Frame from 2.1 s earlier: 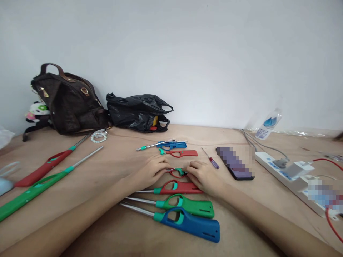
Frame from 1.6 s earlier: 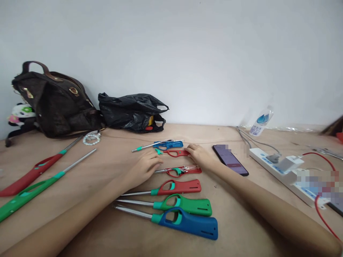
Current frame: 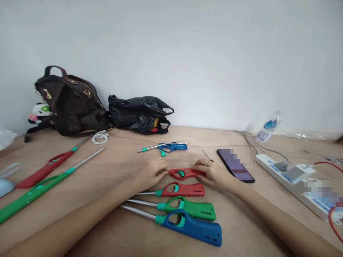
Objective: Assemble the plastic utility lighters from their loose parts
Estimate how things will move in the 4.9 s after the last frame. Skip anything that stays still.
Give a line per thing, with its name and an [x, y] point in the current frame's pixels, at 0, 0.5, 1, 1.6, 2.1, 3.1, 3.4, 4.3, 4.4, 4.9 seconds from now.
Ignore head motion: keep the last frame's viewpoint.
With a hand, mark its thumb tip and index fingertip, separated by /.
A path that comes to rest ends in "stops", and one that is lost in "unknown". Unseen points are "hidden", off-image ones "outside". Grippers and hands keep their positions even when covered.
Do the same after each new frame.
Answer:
red utility lighter body with metal nozzle: [182, 174] [182, 174] [183, 174] [183, 170] [183, 171] [190, 159] [190, 159] [187, 163] [184, 166] [184, 169]
left hand: [169, 171]/[168, 174] [168, 173]/[166, 177] [168, 170]/[171, 172] [164, 167]/[172, 168] [171, 167]/[175, 170] [165, 155]/[166, 148] [164, 153]/[164, 149] [171, 162]/[167, 162] [177, 166]/[172, 167] [180, 167]/[174, 172]
right hand: [198, 176]/[190, 170] [197, 176]/[191, 173] [198, 178]/[192, 172] [197, 174]/[194, 172] [191, 175]/[192, 175] [195, 165]/[196, 164] [196, 163]/[197, 163] [194, 167]/[195, 168] [193, 169]/[193, 170] [193, 170]/[192, 173]

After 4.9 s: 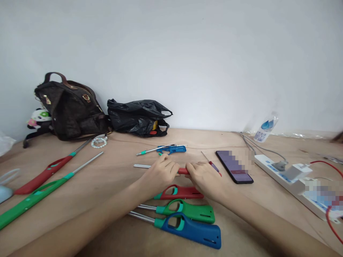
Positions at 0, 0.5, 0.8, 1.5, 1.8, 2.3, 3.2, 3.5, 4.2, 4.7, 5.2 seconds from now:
red utility lighter body with metal nozzle: [183, 171] [182, 166] [182, 167] [186, 178] [191, 180] [194, 181] [187, 175] stops
left hand: [179, 170]/[174, 175] [172, 166]/[169, 166] [168, 166]/[165, 170] [178, 179]/[184, 173] [185, 185]/[191, 179] [192, 183]/[199, 182] [183, 176]/[190, 176] stops
right hand: [192, 172]/[191, 175] [193, 171]/[194, 171] [193, 170]/[194, 169] [199, 172]/[194, 167] [217, 178]/[214, 182] [216, 184]/[214, 188] [198, 173]/[195, 173] [198, 169]/[198, 174] [190, 166]/[191, 170] [190, 169]/[191, 173] [190, 170]/[192, 174]

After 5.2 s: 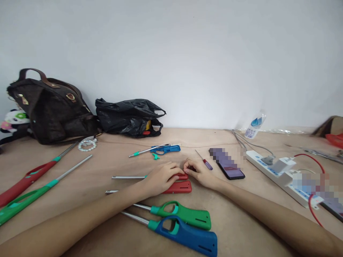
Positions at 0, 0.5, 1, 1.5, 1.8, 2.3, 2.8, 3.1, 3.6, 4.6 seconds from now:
small screwdriver with red and purple handle: [205, 162] [205, 162] [205, 162] [205, 162] [205, 162] [205, 162] [205, 162] [205, 162] [203, 157] [198, 154]
right hand: [184, 170]/[186, 174] [185, 170]/[186, 174] [184, 170]/[186, 174] [185, 170]/[186, 174] [185, 172]/[186, 174] [185, 173]/[186, 172] [186, 173]/[186, 173] [185, 173]/[185, 172] [195, 156]/[198, 158] [199, 144]/[198, 148]

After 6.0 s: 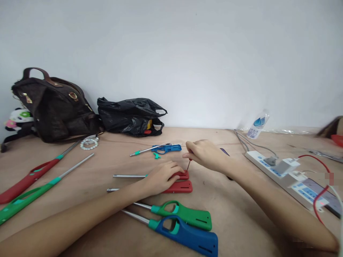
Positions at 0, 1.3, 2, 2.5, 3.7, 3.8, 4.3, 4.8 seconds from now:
right hand: [186, 155]/[190, 154] [184, 154]/[178, 157] [187, 156]/[184, 159] [184, 158]/[183, 161] [185, 160]/[176, 160] [184, 161]/[179, 162] [185, 156]/[177, 156] [184, 155]/[185, 154]

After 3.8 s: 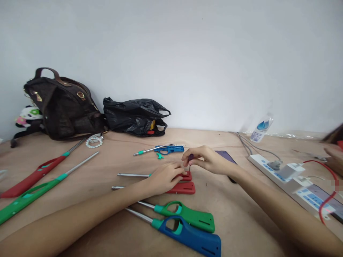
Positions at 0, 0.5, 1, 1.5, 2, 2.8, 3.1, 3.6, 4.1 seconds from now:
red utility lighter body with metal nozzle: [185, 177] [184, 177] [185, 177] [185, 177] [185, 177] [173, 175] stops
small screwdriver with red and purple handle: [191, 161] [190, 159] [192, 158] [194, 160] [203, 153] hidden hidden hidden [203, 152]
blue lighter casing half: [173, 150] [173, 150] [173, 150] [173, 150] [173, 150] [175, 150] [183, 159] [177, 161] [177, 161]
metal nozzle tube with teal collar and igniter: [147, 151] [147, 151] [147, 151] [147, 151] [147, 151] [147, 151] [147, 151] [154, 148] [160, 141]
left hand: [181, 177]/[187, 177] [182, 177]/[186, 179] [181, 177]/[186, 179] [181, 177]/[185, 179] [182, 176]/[185, 178] [173, 162]/[173, 160] [177, 167]/[179, 166] [155, 150]/[156, 149] [157, 141]/[160, 144]
right hand: [188, 161]/[183, 162] [189, 157]/[181, 157] [188, 156]/[188, 154] [193, 156]/[194, 159] [205, 149]/[204, 149] [201, 161]/[200, 158] [195, 155]/[195, 153] [181, 148]/[179, 145] [187, 140]/[184, 141]

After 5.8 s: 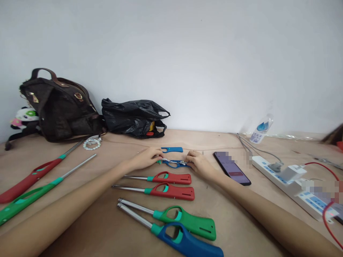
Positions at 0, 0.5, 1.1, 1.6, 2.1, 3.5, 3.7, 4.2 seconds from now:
blue lighter casing half: [175, 164] [174, 164] [174, 163] [174, 164] [174, 164] [176, 172] [177, 172] [180, 172]
metal nozzle tube with teal collar and igniter: [163, 159] [163, 159] [163, 158] [163, 160] [164, 160] [166, 169] [167, 170] [147, 170]
left hand: [163, 158]/[166, 161] [162, 157]/[163, 161] [162, 155]/[163, 158] [162, 158]/[162, 162] [162, 158]/[162, 161] [162, 169]/[165, 172] [162, 171]/[165, 172] [169, 168]/[176, 172]
right hand: [188, 162]/[184, 164] [184, 165]/[185, 165] [186, 165]/[184, 164] [186, 165]/[184, 164] [187, 165]/[184, 164] [189, 172]/[186, 171] stops

